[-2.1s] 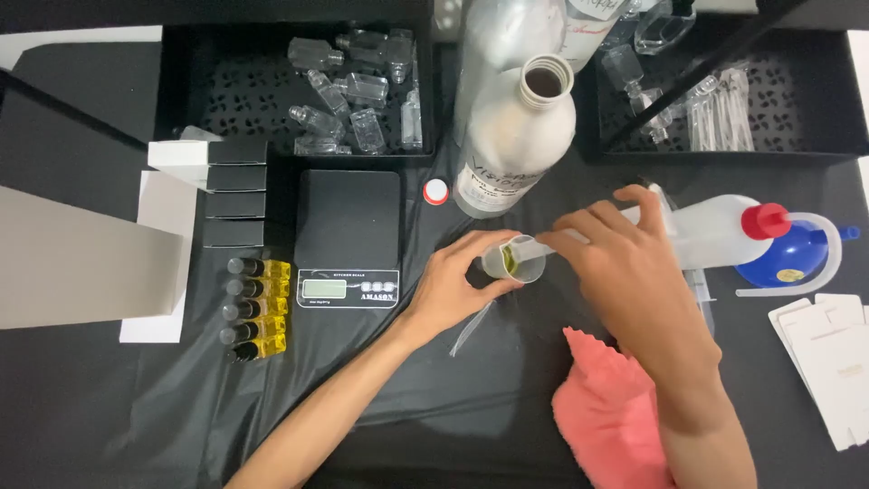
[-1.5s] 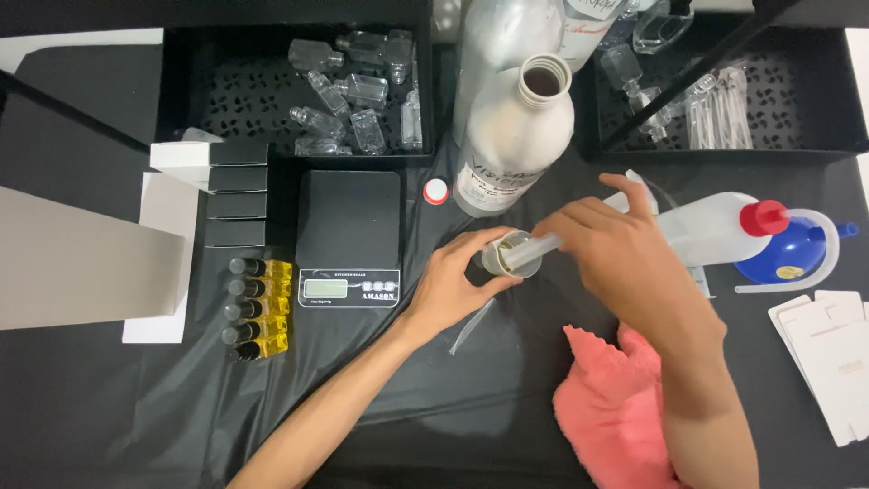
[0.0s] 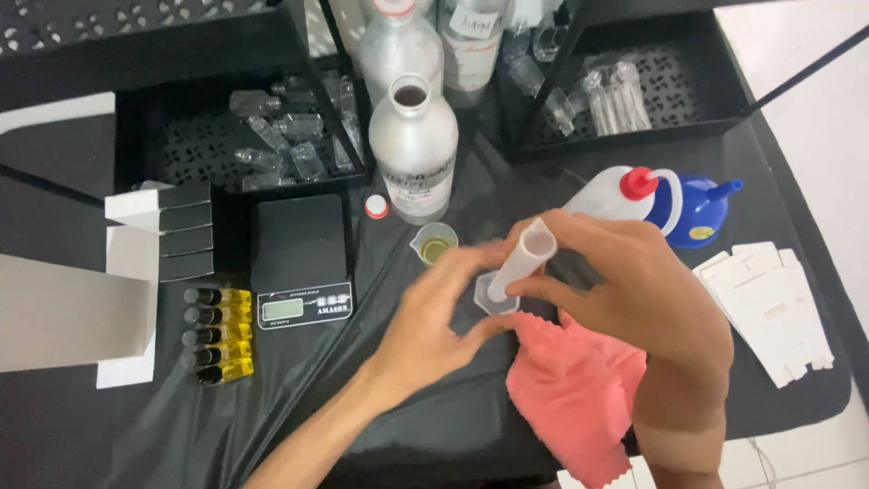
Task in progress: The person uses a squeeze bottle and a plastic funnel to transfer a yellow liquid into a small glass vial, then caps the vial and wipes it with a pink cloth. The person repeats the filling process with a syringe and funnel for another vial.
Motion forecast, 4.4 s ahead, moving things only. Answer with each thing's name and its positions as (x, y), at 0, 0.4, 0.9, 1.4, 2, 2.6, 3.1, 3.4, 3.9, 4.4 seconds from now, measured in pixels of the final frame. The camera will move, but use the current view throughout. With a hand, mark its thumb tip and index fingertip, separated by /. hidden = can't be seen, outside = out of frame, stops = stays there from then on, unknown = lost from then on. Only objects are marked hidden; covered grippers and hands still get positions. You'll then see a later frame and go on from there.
translucent plastic graduated cylinder: (517, 268) (526, 182) (469, 153) (496, 179) (502, 179) (508, 195) (500, 149) (512, 145) (516, 147) (520, 150)
squeeze bottle with red cap: (611, 198) (611, 198) (583, 196) (627, 183) (622, 178) (619, 186) (612, 199) (616, 199) (617, 196) (606, 196)
left hand: (519, 319)/(508, 259) (534, 242)/(520, 188) (471, 222)/(460, 167) (496, 234)/(479, 189) (503, 239)/(482, 190) (501, 299)/(478, 194) (502, 263)/(462, 164) (502, 260)/(466, 167) (507, 266)/(471, 172) (509, 263)/(476, 176)
right hand: (516, 286)/(518, 260) (751, 156)/(737, 136) (578, 220)/(563, 169) (585, 195)/(669, 96) (561, 189)/(658, 108) (547, 203)/(634, 113) (536, 221)/(686, 135) (536, 226)/(690, 139) (537, 233)/(689, 116) (534, 227)/(676, 104)

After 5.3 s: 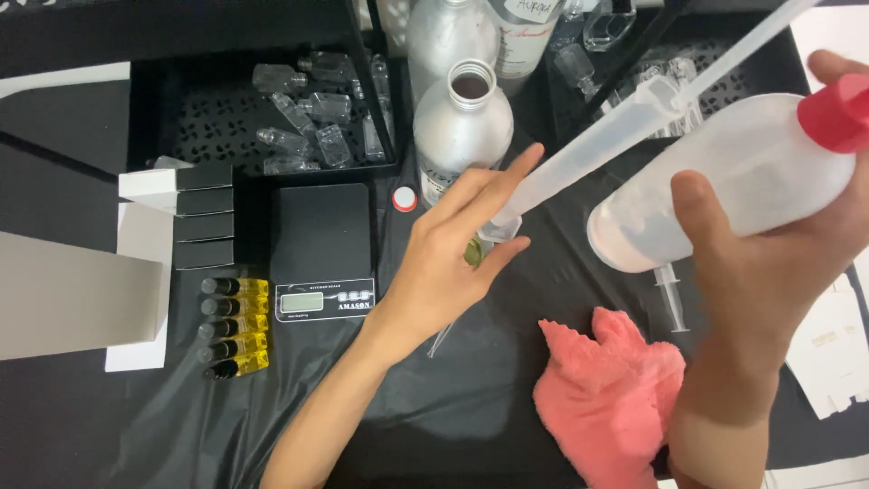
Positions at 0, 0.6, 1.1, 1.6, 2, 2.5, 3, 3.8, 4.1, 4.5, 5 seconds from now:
translucent plastic graduated cylinder: (581, 155) (562, 165) (566, 192) (626, 238) (557, 241) (527, 252) (549, 246) (553, 258) stops
squeeze bottle with red cap: (726, 179) (633, 180) (602, 192) stops
left hand: (525, 241)/(532, 153) (524, 260)/(534, 174) (549, 283)/(551, 206) (572, 303)/(569, 235) (461, 271)/(429, 223) (471, 272)/(456, 227) (477, 282)/(468, 237) (476, 285)/(472, 240) stops
right hand: (675, 166)/(802, 76) (601, 186)/(670, 141) (604, 197)/(672, 115) (598, 258)/(581, 294) (545, 262)/(535, 236) (538, 259)/(529, 234) (561, 245)/(531, 235) (565, 250)/(531, 255) (561, 241)/(533, 250) (550, 243)/(535, 251) (553, 245)/(540, 252)

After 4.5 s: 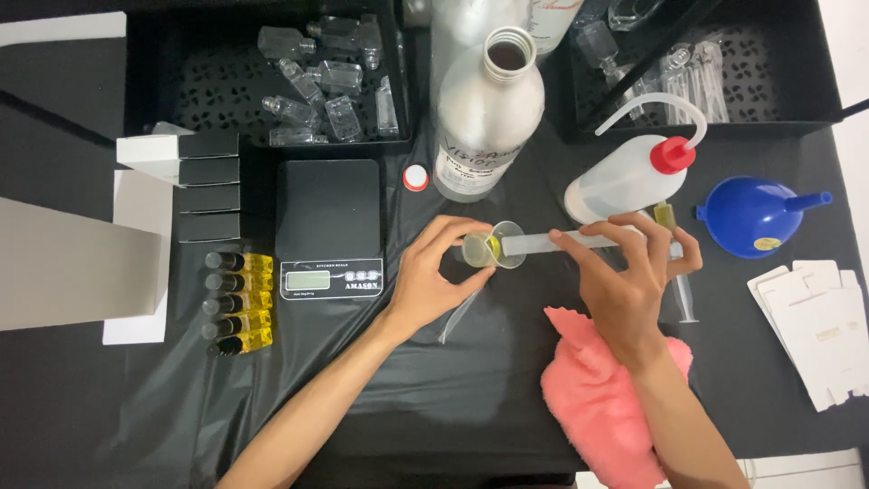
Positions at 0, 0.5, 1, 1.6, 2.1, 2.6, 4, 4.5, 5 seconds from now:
translucent plastic graduated cylinder: (581, 242) (581, 241) (587, 242) (589, 242) (585, 243) (589, 245) (589, 238) (615, 238) (614, 258)
small clear plastic beaker: (494, 246) (495, 245) (496, 248) (497, 248) (496, 248) (498, 248) (496, 247) (479, 225) (478, 229)
left hand: (495, 269)/(491, 227) (493, 268)/(489, 228) (497, 270)/(490, 233) (495, 270)/(491, 234) (497, 270)/(489, 234) (497, 271)/(492, 235) (494, 270)/(484, 221) (477, 252)/(462, 207) (515, 315)/(475, 291)
right hand: (574, 229)/(559, 236) (575, 231)/(563, 237) (588, 226)/(565, 235) (573, 232)/(558, 236) (564, 237)/(553, 233) (574, 240)/(555, 240) (573, 240)/(586, 225) (591, 231)/(633, 220) (590, 282)/(662, 294)

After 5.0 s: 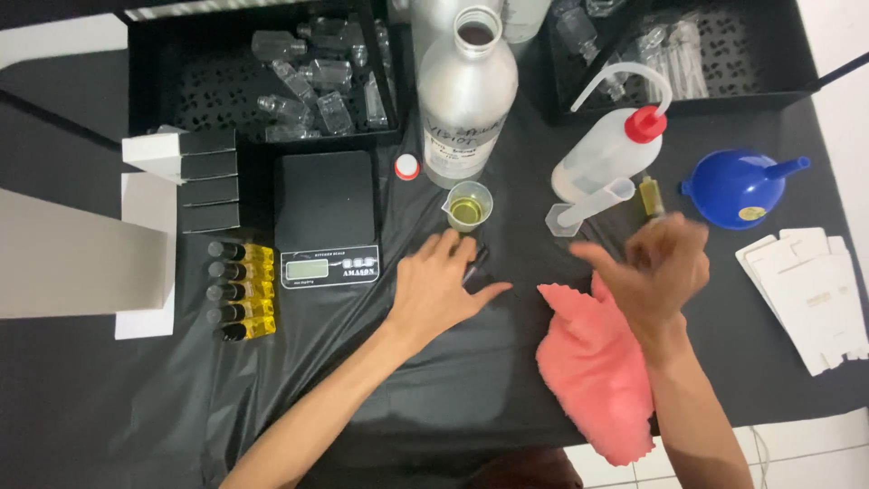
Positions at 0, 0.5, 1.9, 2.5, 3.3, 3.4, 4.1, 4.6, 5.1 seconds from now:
small clear plastic beaker: (467, 206) (467, 206) (467, 206) (485, 188) (593, 157) stops
slim glass vial: (460, 284) (472, 277) (429, 261) (443, 238) (498, 202) (494, 197) stops
black spray cap with dip tube: (475, 269) (486, 273) (490, 253) (502, 259) (502, 259) (502, 259) (502, 259) (502, 259) hidden
left hand: (506, 288)/(466, 266) (474, 280)/(468, 276) (454, 266)/(441, 249) (454, 260)/(443, 222) (492, 226)/(510, 173) (490, 222)/(502, 170) (491, 213)/(512, 149) (490, 213)/(507, 142) (492, 214)/(506, 140)
right hand: (573, 250)/(642, 256) (494, 277)/(489, 270) (500, 259)/(496, 235) (473, 220)/(481, 158) (578, 175)/(614, 88) (580, 163)/(618, 84) (586, 150)/(602, 90) (588, 156)/(604, 100) (590, 160)/(599, 109)

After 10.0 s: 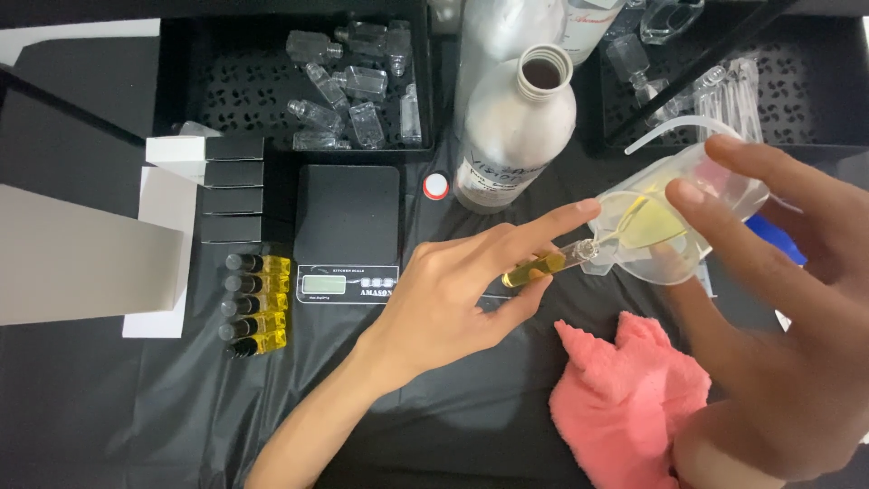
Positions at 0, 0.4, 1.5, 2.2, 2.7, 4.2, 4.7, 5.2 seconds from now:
small clear plastic beaker: (671, 216) (668, 216) (669, 217) (673, 216) (673, 216) (548, 265) (542, 245) (550, 256)
slim glass vial: (549, 265) (548, 265) (549, 266) (549, 265) (550, 265) (497, 208) (510, 219) (520, 227)
black spray cap with dip tube: hidden hidden hidden hidden hidden (521, 315) (521, 315) (501, 303)
left hand: (540, 271)/(579, 214) (543, 269)/(575, 212) (541, 271)/(578, 215) (541, 271)/(577, 215) (543, 273)/(579, 213) (502, 252)/(499, 189) (512, 259)/(509, 200) (520, 265)/(520, 204)
right hand: (674, 223)/(681, 195) (677, 222)/(681, 195) (673, 225)/(682, 194) (675, 224)/(681, 199) (674, 219)/(683, 197) (566, 277)/(557, 235) (537, 273)/(563, 229) (546, 310)/(526, 288)

